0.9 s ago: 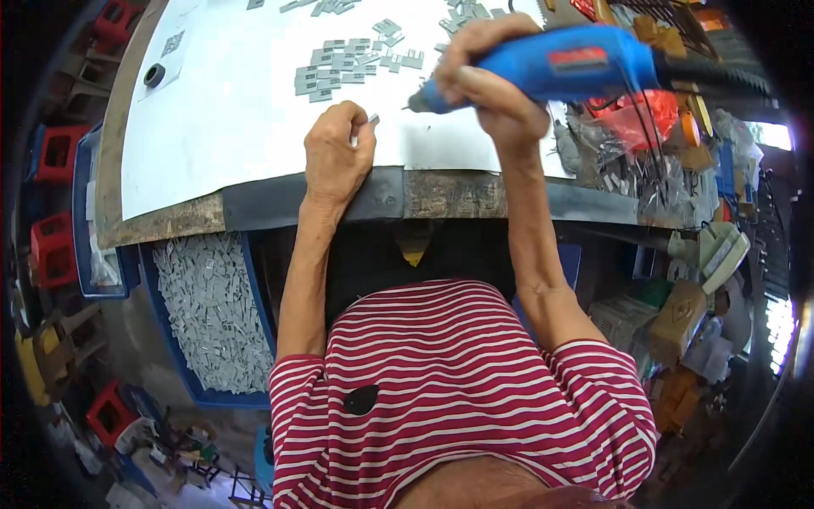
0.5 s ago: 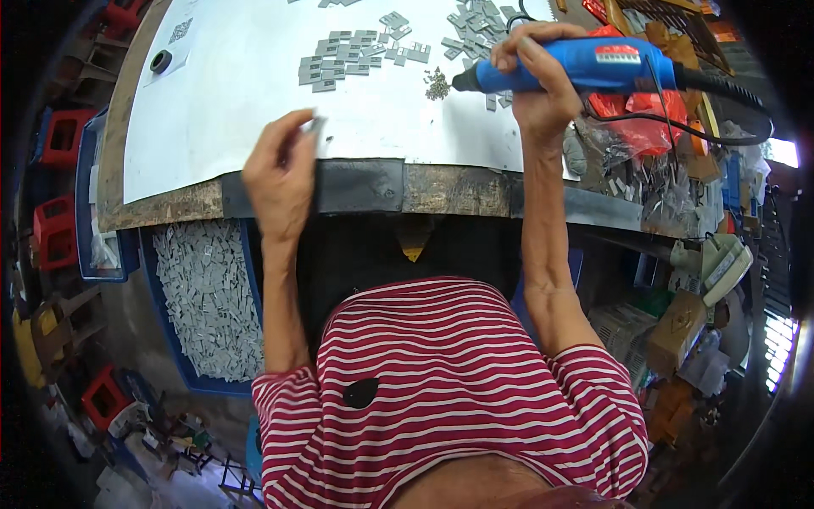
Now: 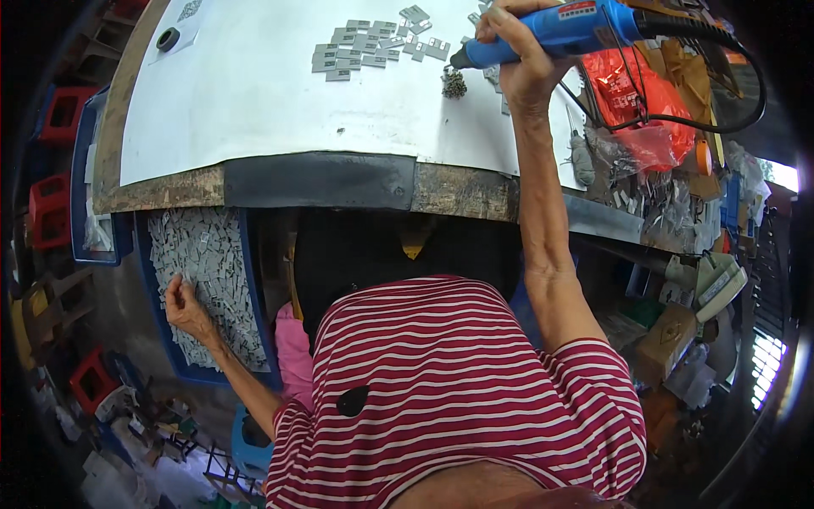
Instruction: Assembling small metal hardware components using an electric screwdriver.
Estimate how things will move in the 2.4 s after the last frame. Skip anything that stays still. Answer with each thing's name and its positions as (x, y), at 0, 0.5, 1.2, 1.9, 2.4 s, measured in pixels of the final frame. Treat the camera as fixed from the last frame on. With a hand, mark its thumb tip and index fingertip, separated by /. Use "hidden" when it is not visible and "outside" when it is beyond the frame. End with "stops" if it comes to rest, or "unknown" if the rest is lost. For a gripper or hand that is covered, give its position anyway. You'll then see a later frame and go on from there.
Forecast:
blue electric screwdriver: (560, 29) (574, 64) (565, 76) stops
left hand: (182, 283)/(176, 275) (337, 132)/(335, 111) (415, 107)/(409, 100) (419, 107)/(414, 103) (418, 114)/(415, 110)
right hand: (504, 14)/(519, 5) (563, 39)/(566, 29) (568, 48)/(568, 37) (562, 53)/(564, 39) (542, 53)/(539, 42)

